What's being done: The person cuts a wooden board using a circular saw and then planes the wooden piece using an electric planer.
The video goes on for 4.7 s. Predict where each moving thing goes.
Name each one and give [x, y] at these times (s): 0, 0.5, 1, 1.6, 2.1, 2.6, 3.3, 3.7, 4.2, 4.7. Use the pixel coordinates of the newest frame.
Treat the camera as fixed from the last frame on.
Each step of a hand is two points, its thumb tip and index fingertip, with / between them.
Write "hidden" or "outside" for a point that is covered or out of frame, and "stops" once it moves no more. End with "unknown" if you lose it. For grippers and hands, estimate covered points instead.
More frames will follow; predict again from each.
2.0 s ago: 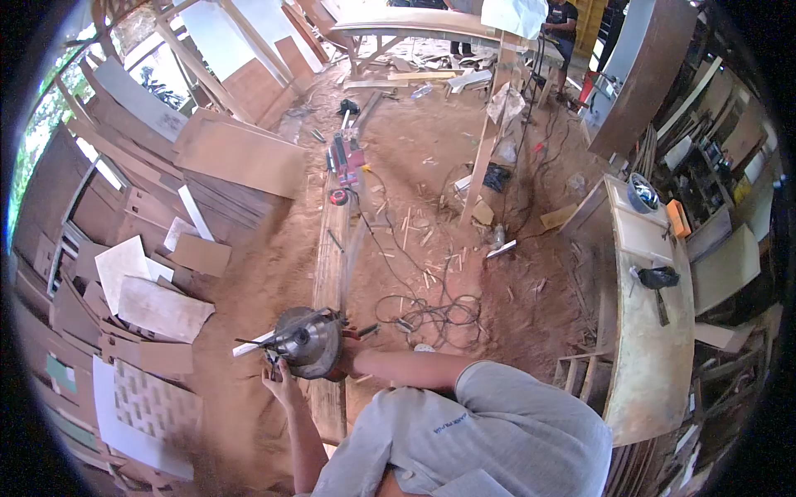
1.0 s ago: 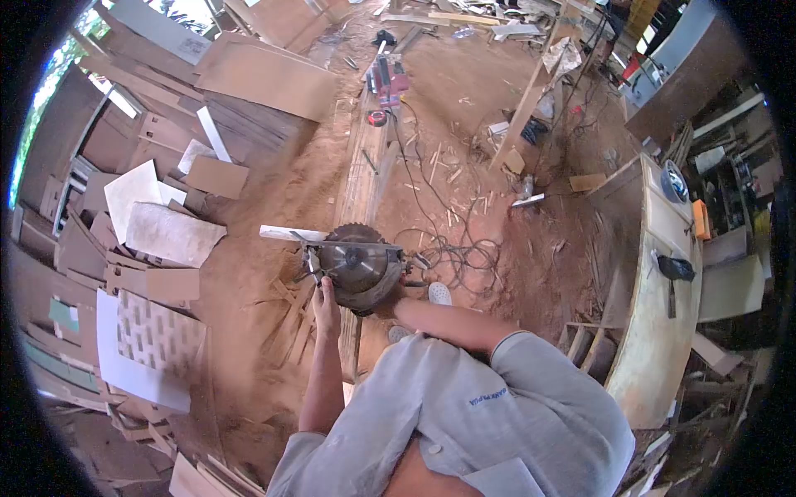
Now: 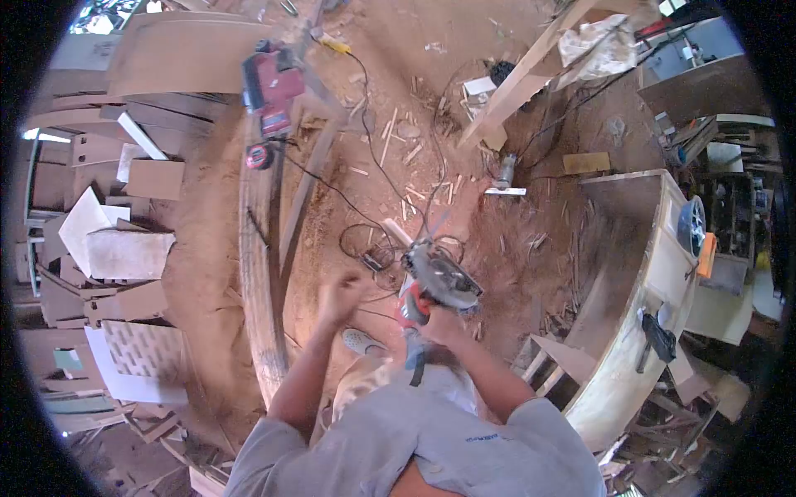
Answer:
red and silver circular saw: [433, 281] [457, 212] [463, 221] [466, 218] [466, 218] [466, 218] hidden hidden hidden hidden
dark red electric planer: [272, 84] [272, 84] [272, 84] [272, 84] [263, 76] [322, 171] [290, 398] [291, 423] [279, 368] [256, 365]
short pale wooden board: hidden hidden hidden hidden hidden [284, 453] [284, 453] [284, 453] [288, 456] outside
left hand: [365, 286]/[357, 274] [276, 249]/[252, 243] [277, 247]/[251, 247] [274, 255]/[250, 244] [272, 258]/[243, 249] [271, 265]/[243, 255] [253, 420]/[251, 417] [283, 452]/[276, 451] [299, 454]/[271, 449] outside
right hand: [414, 326]/[423, 301] [448, 218]/[455, 215] [453, 225]/[456, 227] [413, 184]/[415, 183] [236, 83]/[244, 75] [298, 195]/[304, 181] [295, 434]/[284, 418] [293, 451]/[286, 438] [266, 393]/[273, 376] [239, 389]/[242, 370]

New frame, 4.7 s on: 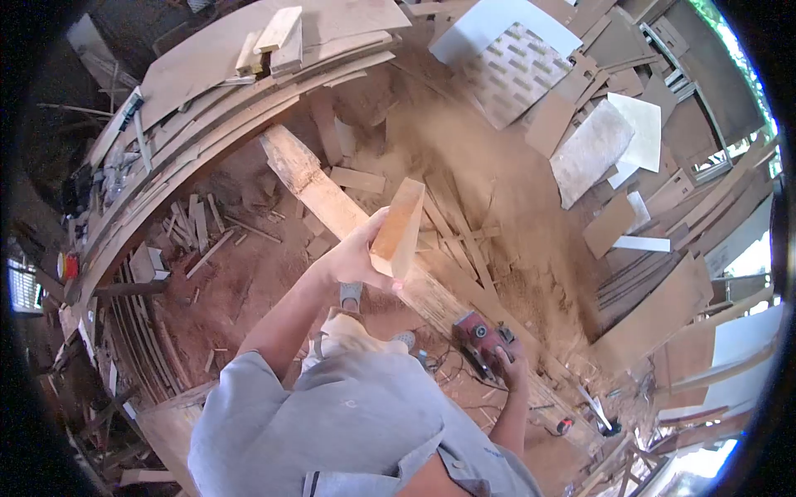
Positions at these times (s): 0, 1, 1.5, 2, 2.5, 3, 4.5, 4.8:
dark red electric planer: [486, 345] [493, 356] [465, 336] [403, 283] [402, 282] [488, 356] [397, 272] [464, 325]
short pale wooden board: [398, 230] [419, 298] [412, 290] [407, 302] [412, 302] [418, 297] [410, 298] [407, 291]
left hand: [401, 288]/[405, 213] [376, 284]/[355, 266] [361, 273]/[363, 273] [350, 274]/[361, 274] [354, 276]/[366, 277] [488, 339]/[486, 337] [355, 274]/[365, 272] [361, 269]/[368, 271]
right hand: [498, 349]/[501, 349] [497, 379]/[508, 369] [476, 341]/[479, 345] [402, 278]/[412, 284] [403, 275]/[417, 285] [498, 360]/[497, 366] [401, 258]/[407, 275] [476, 321]/[477, 330]

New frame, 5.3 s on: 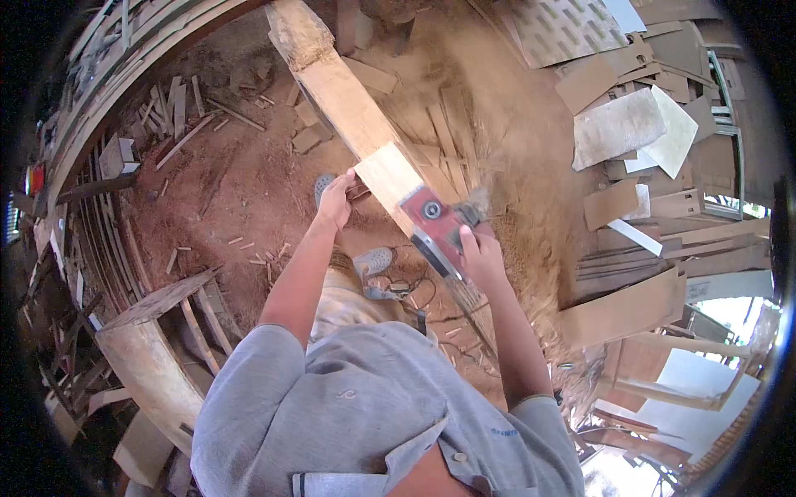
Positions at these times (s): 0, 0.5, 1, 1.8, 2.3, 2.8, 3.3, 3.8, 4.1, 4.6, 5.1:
dark red electric planer: [444, 234] [393, 172] [332, 110] [439, 173] [398, 178] [339, 107] [292, 42] [369, 133] [376, 144] [322, 59] [319, 52]
short pale wooden board: [405, 205] [390, 183] [369, 173] [332, 103] [333, 100] [334, 105] [331, 104] [332, 98] [335, 99] [335, 104] [338, 106]
left hand: [354, 173]/[362, 176] [370, 205]/[377, 195] [388, 210]/[386, 207] [328, 130]/[326, 133] [328, 130]/[330, 130] [346, 173]/[351, 168] [352, 164]/[351, 169] [332, 158]/[351, 159] [337, 160]/[352, 160] [348, 153]/[355, 162] [339, 149]/[352, 156]
right hand: [464, 229]/[462, 248] [412, 156]/[412, 179] [338, 88]/[349, 112] [456, 185]/[455, 201] [403, 196]/[415, 191] [340, 107]/[352, 110] [289, 34]/[305, 40] [374, 142]/[384, 136] [384, 154]/[394, 150] [320, 57]/[333, 62] [315, 44]/[331, 52]

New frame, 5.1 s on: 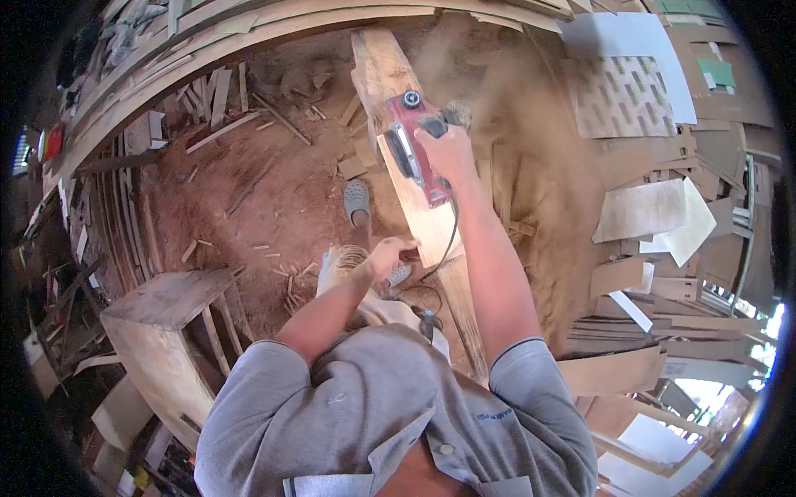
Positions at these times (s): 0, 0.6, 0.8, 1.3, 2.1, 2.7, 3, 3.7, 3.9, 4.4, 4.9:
dark red electric planer: [419, 139] [489, 339] [509, 364] [520, 378] [498, 371] [492, 344] [484, 327] [458, 271] [453, 261] [443, 245] [495, 259]
short pale wooden board: [424, 203] [426, 205] [445, 237] [511, 293] [480, 293] [470, 286] [467, 281] [451, 272] [449, 269] [452, 258] [463, 270]
left hand: [413, 240]/[422, 245] [410, 205]/[412, 206] [430, 241]/[443, 236] [514, 287]/[503, 271] [474, 254]/[476, 227] [447, 252]/[445, 234] [437, 243]/[438, 234] [409, 261]/[414, 250] [453, 308]/[445, 289] [465, 302]/[441, 278] [450, 290]/[425, 265]
right hand: [419, 131]/[430, 140] [491, 354]/[497, 344] [509, 379]/[515, 371] [516, 392]/[519, 385] [499, 387]/[500, 376] [498, 361]/[497, 354] [492, 340]/[491, 334] [467, 276]/[467, 281] [462, 264]/[462, 271] [450, 242]/[454, 249] [516, 279]/[506, 286]

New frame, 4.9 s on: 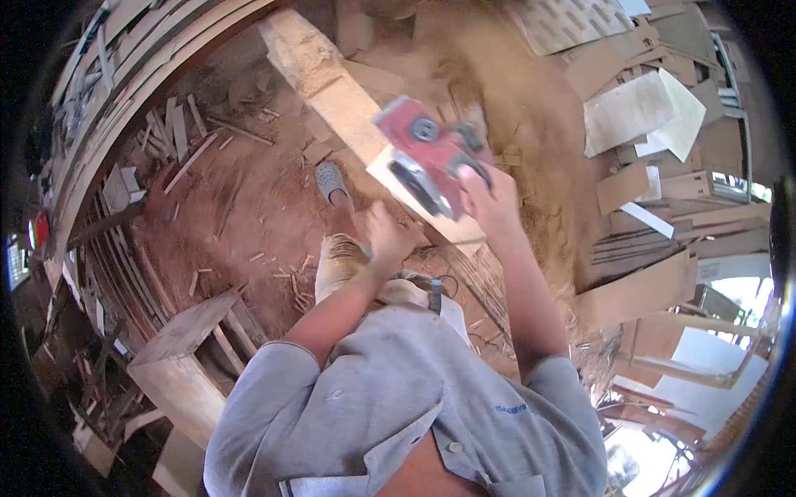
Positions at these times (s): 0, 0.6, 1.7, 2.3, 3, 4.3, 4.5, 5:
dark red electric planer: [430, 158] [524, 309] [458, 225] [419, 175] [504, 209] [526, 298] [509, 303] [489, 286]
short pale wooden board: [428, 199] [451, 233] [433, 217] [433, 229] [440, 224] [407, 197] [417, 215] [420, 213]
left hand: [420, 224]/[387, 205] [452, 217]/[447, 186] [382, 191]/[385, 186] [380, 198]/[382, 186] [436, 227]/[420, 225] [378, 183]/[390, 180] [395, 205]/[400, 204] [397, 210]/[372, 186]
right hand: [462, 170]/[458, 186] [535, 325]/[532, 329] [471, 235]/[472, 238] [429, 169]/[437, 190] [533, 229]/[522, 240] [540, 312]/[532, 316] [523, 319]/[518, 318] [505, 300]/[502, 296]

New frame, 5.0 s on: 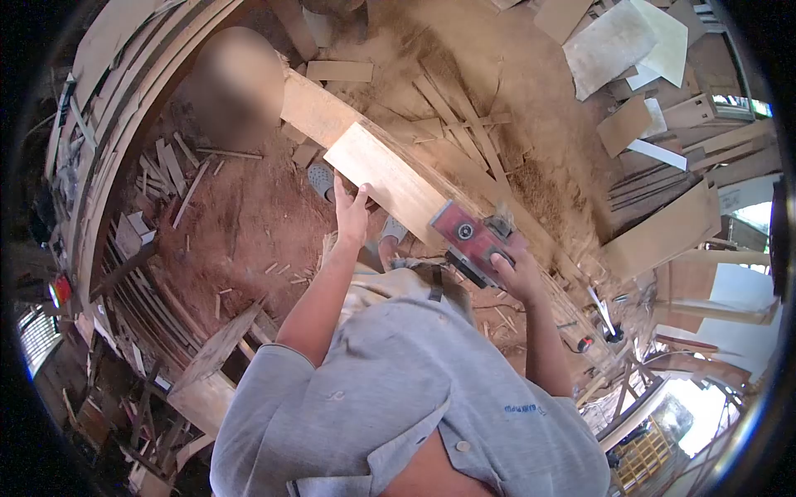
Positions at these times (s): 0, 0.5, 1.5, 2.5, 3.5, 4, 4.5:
dark red electric planer: [476, 245] [439, 214] [370, 154] [331, 116] [491, 240] [476, 248] [465, 241]
short pale wooden board: [391, 184] [381, 175] [389, 186] [380, 180] [254, 176] [268, 307] [225, 350]
left hand: [364, 186]/[338, 169] [366, 191]/[340, 169] [388, 210]/[349, 176] [389, 201]/[367, 173] [222, 169]/[284, 126] [254, 333]/[219, 321] [217, 360]/[195, 357]
right hand: [495, 258]/[495, 255] [460, 223]/[464, 226] [383, 142]/[395, 160] [329, 99]/[346, 117] [507, 242]/[510, 256] [487, 237]/[495, 249] [478, 227]/[485, 239]

